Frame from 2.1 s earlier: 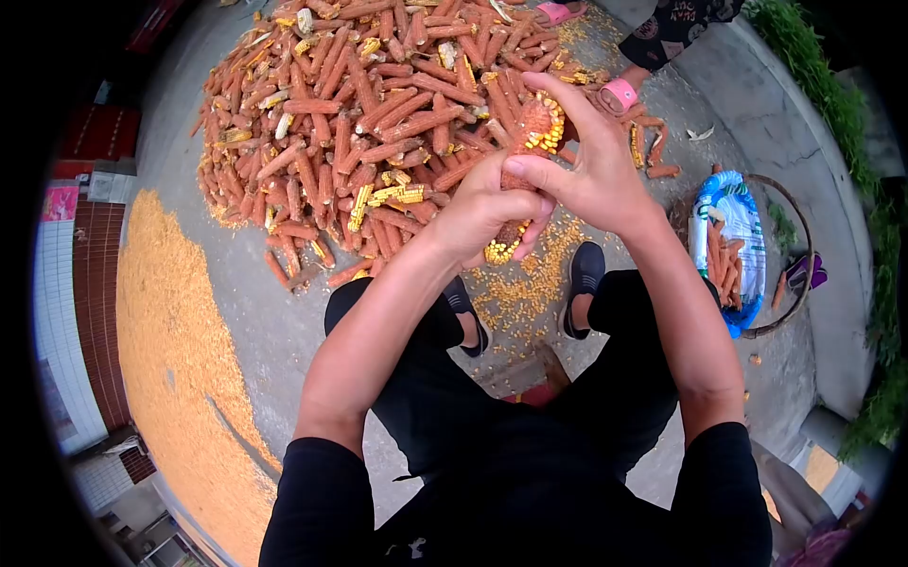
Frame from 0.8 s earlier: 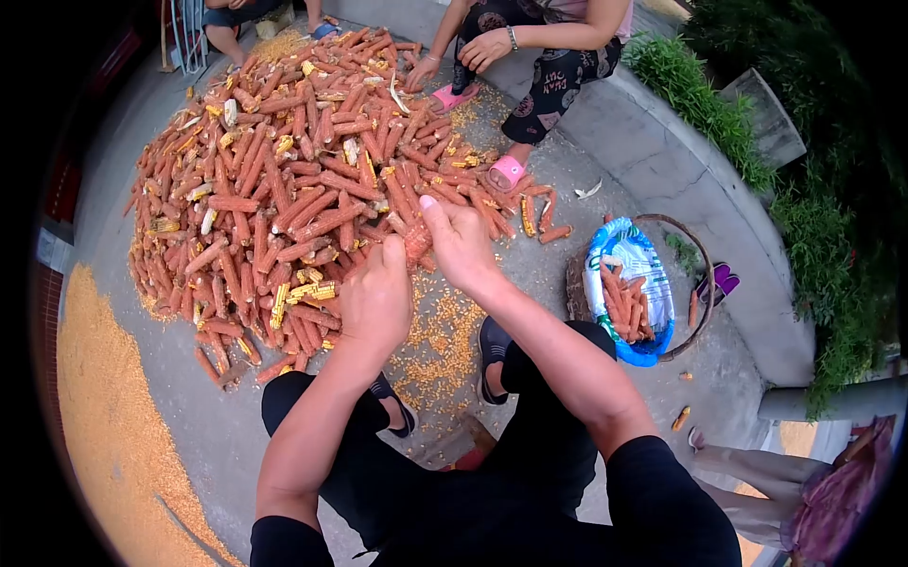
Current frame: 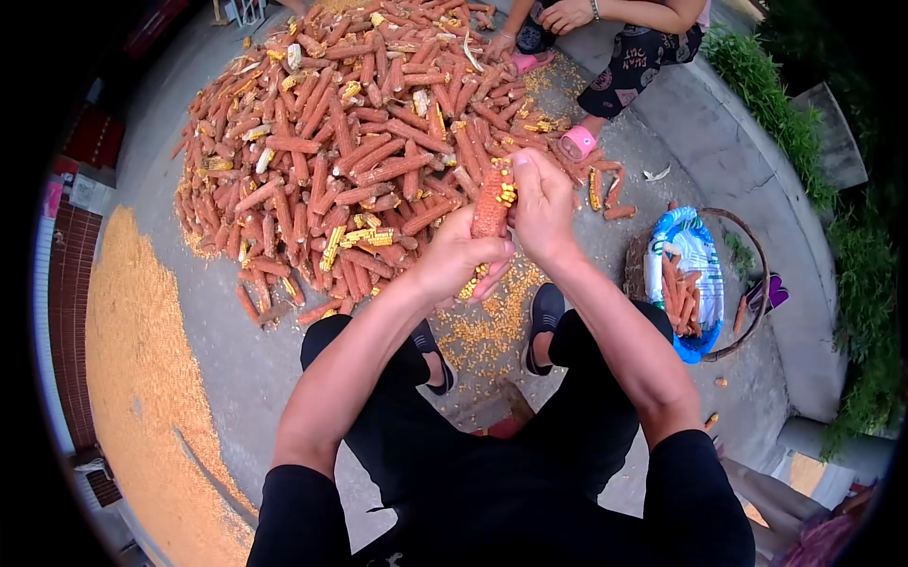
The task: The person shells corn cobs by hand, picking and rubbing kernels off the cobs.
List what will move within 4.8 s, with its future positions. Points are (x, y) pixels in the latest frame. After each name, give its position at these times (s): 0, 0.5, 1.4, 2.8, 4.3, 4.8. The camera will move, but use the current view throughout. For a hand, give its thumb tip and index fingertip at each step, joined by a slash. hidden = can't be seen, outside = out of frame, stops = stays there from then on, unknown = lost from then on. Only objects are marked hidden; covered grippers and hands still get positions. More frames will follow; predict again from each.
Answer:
reddish corn cob with few kernels: (488, 223) (488, 231) (481, 221) (469, 211) (473, 217) (480, 217)
left hand: (515, 245)/(506, 243) (509, 257)/(503, 247) (483, 235)/(477, 208) (493, 226)/(499, 220) (500, 227)/(502, 207) (500, 238)/(500, 239)
right hand: (521, 155)/(506, 177) (521, 156)/(503, 185) (499, 170)/(492, 189) (486, 175)/(486, 191) (495, 156)/(504, 181) (501, 156)/(504, 182)

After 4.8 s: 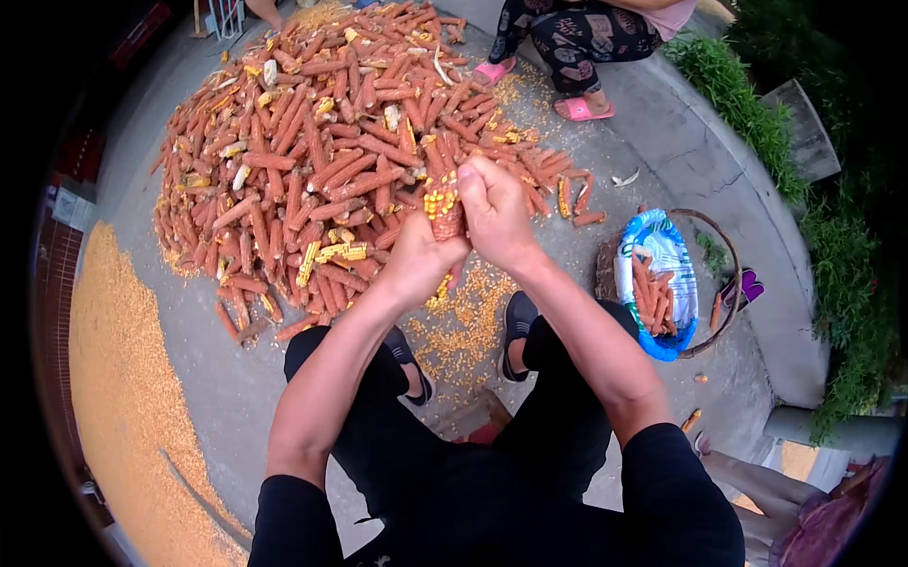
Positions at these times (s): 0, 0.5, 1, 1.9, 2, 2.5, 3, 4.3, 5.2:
left hand: (466, 246)/(466, 247) (463, 234)/(466, 225) (463, 231)/(470, 209) (452, 226)/(454, 203) (457, 233)/(462, 212) (454, 239)/(461, 217) (454, 235)/(466, 221) (444, 235)/(435, 200) (446, 238)/(445, 205)
right hand: (464, 168)/(468, 193) (457, 187)/(459, 190) (460, 189)/(456, 187) (449, 199)/(435, 189) (449, 198)/(436, 189) (455, 199)/(445, 208) (452, 200)/(443, 208) (463, 192)/(442, 187) (468, 196)/(446, 191)

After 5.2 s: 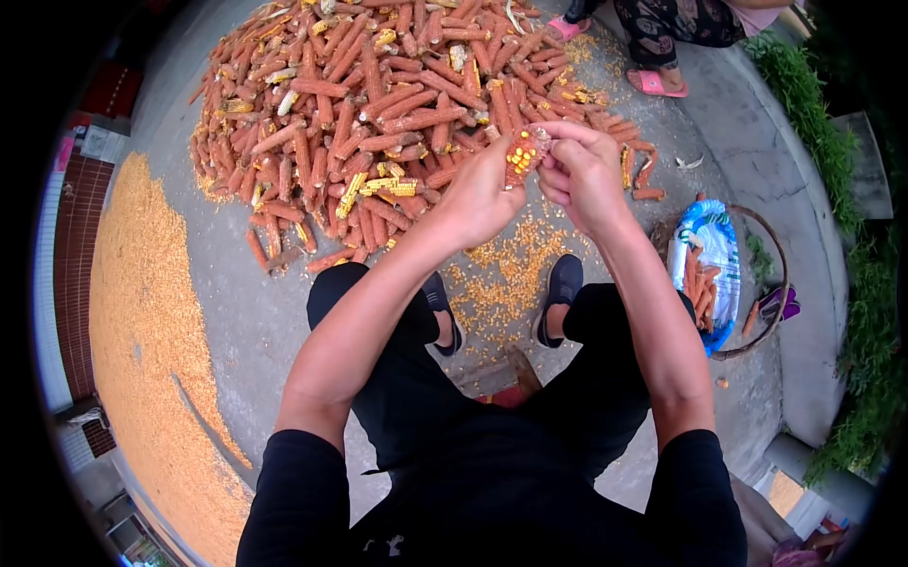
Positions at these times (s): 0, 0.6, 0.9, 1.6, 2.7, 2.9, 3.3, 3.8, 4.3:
left hand: (517, 183)/(520, 147) (517, 178)/(502, 156) (521, 175)/(506, 151) (525, 179)/(523, 154) (520, 174)/(513, 150) (520, 178)/(515, 151) (516, 173)/(514, 146) (522, 176)/(528, 151) (527, 179)/(531, 157)
right hand: (551, 141)/(526, 131) (546, 139)/(527, 125) (545, 144)/(524, 131) (541, 141)/(526, 143) (538, 148)/(520, 146) (533, 147)/(517, 138) (528, 151)/(512, 134) (530, 157)/(513, 138) (535, 158)/(514, 137)

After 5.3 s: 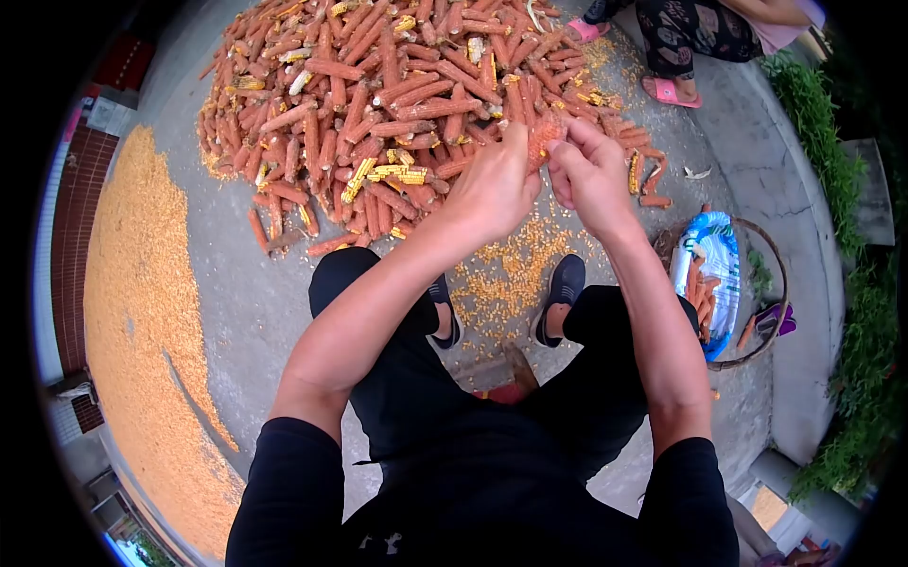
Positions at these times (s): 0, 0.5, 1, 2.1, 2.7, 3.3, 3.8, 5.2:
reddish corn cob with few kernels: (536, 147) (534, 149) (498, 148) (507, 160) (510, 166) (504, 160) (503, 160) (492, 152)
left hand: (529, 176)/(519, 148) (527, 177)/(516, 150) (507, 97)/(521, 127) (512, 98)/(526, 143) (522, 106)/(530, 146) (515, 97)/(524, 142) (509, 97)/(521, 139) (487, 88)/(506, 130)
right hand: (556, 148)/(538, 131) (545, 154)/(533, 134) (537, 150)/(531, 142) (505, 168)/(511, 197) (510, 177)/(514, 199) (514, 187)/(504, 197) (508, 190)/(501, 197) (504, 180)/(488, 174)

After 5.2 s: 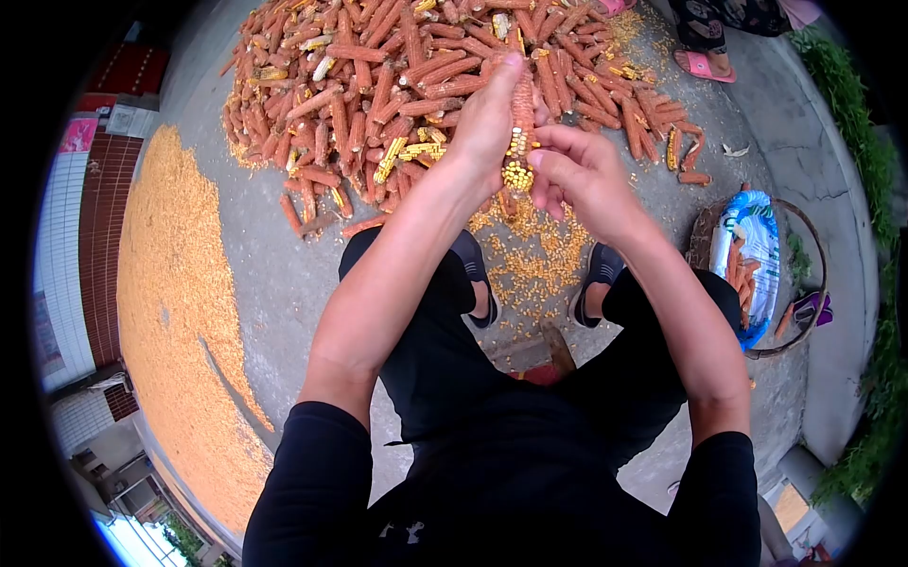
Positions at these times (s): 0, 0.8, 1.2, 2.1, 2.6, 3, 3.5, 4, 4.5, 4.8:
reddish corn cob with few kernels: (521, 122) (515, 119) (512, 119) (520, 125) (508, 115) (521, 118) (559, 87) (591, 93) (641, 197) (731, 195)
left hand: (510, 57)/(534, 100) (492, 57)/(526, 95) (492, 55)/(525, 96) (514, 57)/(535, 101) (483, 54)/(508, 80) (515, 57)/(521, 74) (529, 71)/(529, 71) (550, 92)/(556, 84) (552, 167)/(540, 140) (549, 187)/(547, 159)
right hand: (535, 151)/(518, 145) (532, 155)/(523, 158) (533, 154)/(529, 173) (539, 146)/(527, 157) (549, 134)/(526, 137) (526, 147)/(520, 155) (593, 109)/(602, 90) (633, 105)/(630, 84) (630, 212)/(640, 203) (751, 201)/(759, 200)

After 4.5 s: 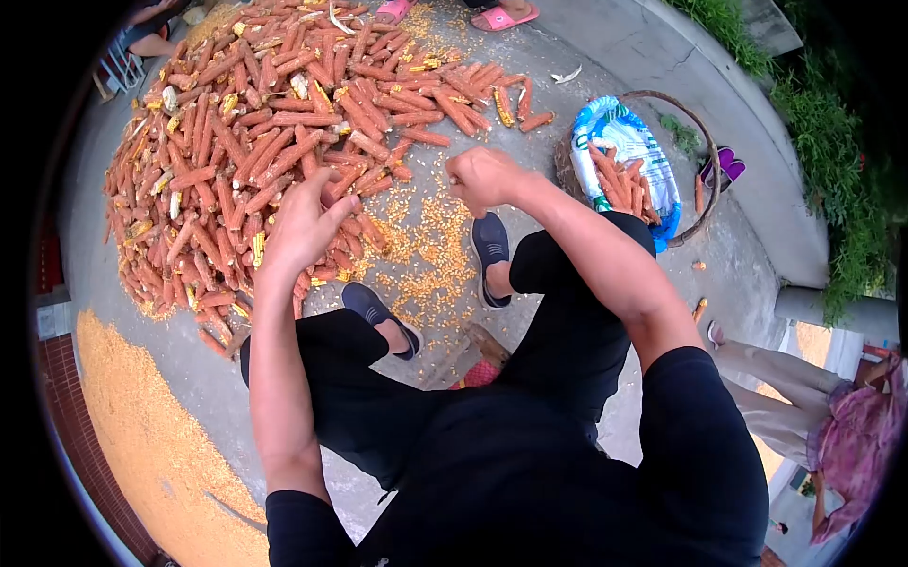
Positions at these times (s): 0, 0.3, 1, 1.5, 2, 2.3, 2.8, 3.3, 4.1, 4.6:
reddish corn cob with few kernels: (460, 173) (549, 118) hidden hidden hidden hidden hidden hidden hidden hidden
corn cob with rows of yellow kernels: (261, 244) (261, 244) (261, 244) (265, 233) (201, 286) (161, 273) (244, 88) (245, 115) (202, 202) (220, 196)
left hand: (350, 201)/(335, 183) (355, 220)/(346, 195) (228, 186)/(230, 184) (210, 199)/(208, 202) (265, 225)/(248, 210) (305, 216)/(299, 199) (344, 151)/(317, 113) (371, 157)/(366, 149) (357, 153)/(350, 152) (362, 163)/(352, 148)
right hand: (456, 192)/(462, 178) (569, 111)/(580, 105) (399, 195)/(391, 179) (302, 238)/(303, 222) (322, 208)/(296, 186) (295, 173)/(283, 136) (325, 73)/(350, 58) (348, 70)/(344, 86) (321, 81)/(325, 115) (317, 102)/(336, 115)

